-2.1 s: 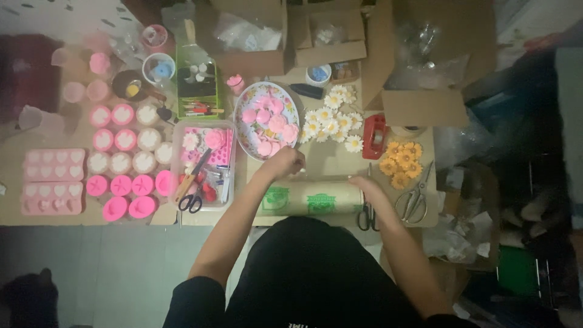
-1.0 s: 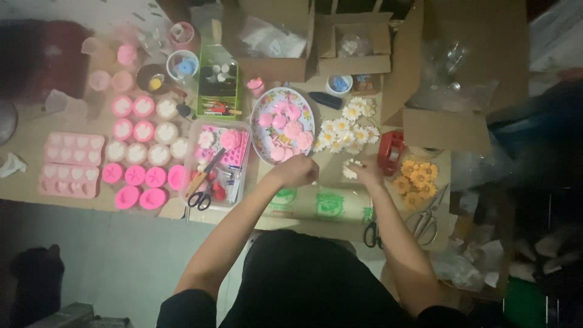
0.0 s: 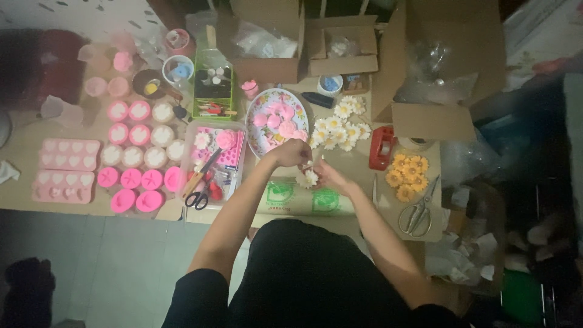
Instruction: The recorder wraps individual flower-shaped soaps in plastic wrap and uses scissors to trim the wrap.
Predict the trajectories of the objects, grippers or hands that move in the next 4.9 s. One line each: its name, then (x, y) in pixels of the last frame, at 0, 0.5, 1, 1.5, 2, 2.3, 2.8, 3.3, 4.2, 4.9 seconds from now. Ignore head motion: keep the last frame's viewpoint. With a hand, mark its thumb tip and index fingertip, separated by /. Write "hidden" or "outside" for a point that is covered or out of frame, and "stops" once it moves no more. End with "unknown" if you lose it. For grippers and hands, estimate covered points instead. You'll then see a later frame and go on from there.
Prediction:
large black-handled scissors: (375, 200) (375, 200) (375, 200) (375, 200) (375, 200) (375, 200) (375, 200) (375, 200) (395, 241) (352, 228)
left hand: (304, 161)/(308, 159) (308, 174)/(309, 174) (307, 179)/(311, 176) (300, 169)/(300, 170) (302, 172)/(301, 173) (302, 175)/(303, 176) (305, 172)/(306, 176) (309, 178)/(309, 175) stops
right hand: (319, 159)/(302, 170) (312, 188)/(318, 160) (313, 194)/(313, 165) (314, 190)/(314, 176) (312, 188)/(310, 179) (312, 190)/(312, 178) (309, 186)/(307, 177) (321, 184)/(325, 172) (386, 248)/(381, 254) (355, 224)/(349, 236)

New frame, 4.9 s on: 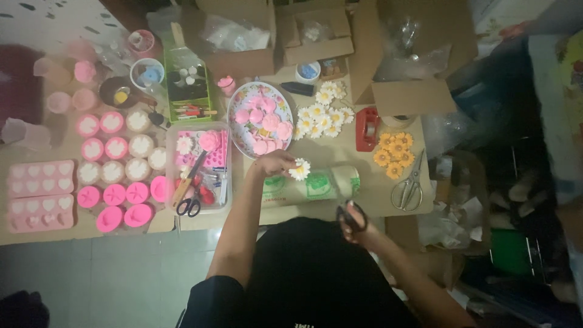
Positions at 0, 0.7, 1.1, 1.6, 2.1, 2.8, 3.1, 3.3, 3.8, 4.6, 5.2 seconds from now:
white daisy-shaped soap: (300, 169) (299, 166) (301, 164) (286, 143) (292, 137) (344, 111) (371, 119) (376, 125) (375, 147) (367, 180) (358, 146)
large black-handled scissors: (346, 205) (347, 196) (313, 195) (357, 196) (303, 186) (373, 190) (384, 200) stops
left hand: (299, 165)/(298, 168) (297, 163)/(297, 162) (296, 160)/(299, 158) (282, 140)/(284, 138) (288, 132)/(286, 132) (338, 104)/(338, 101) (364, 113)/(369, 109) (371, 118)/(374, 114) (369, 136)/(377, 136) (372, 164)/(383, 159) (360, 151)/(359, 139)
right hand: (348, 204)/(343, 217) (362, 213)/(366, 195) (325, 213)/(334, 194) (352, 207)/(358, 202) (313, 206)/(316, 197) (366, 201)/(375, 200) (372, 174)/(375, 165) (385, 164)/(390, 135) (384, 154)/(386, 152) (377, 173)/(383, 161) (406, 149)/(408, 128)

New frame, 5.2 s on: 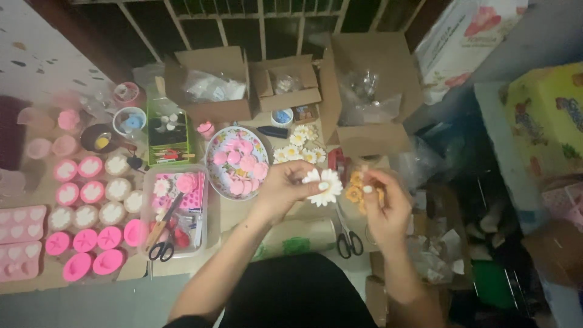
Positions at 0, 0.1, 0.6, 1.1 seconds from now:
right hand: (363, 187)/(362, 170) (356, 188)/(360, 183) (348, 187)/(352, 188) (335, 174)/(336, 173)

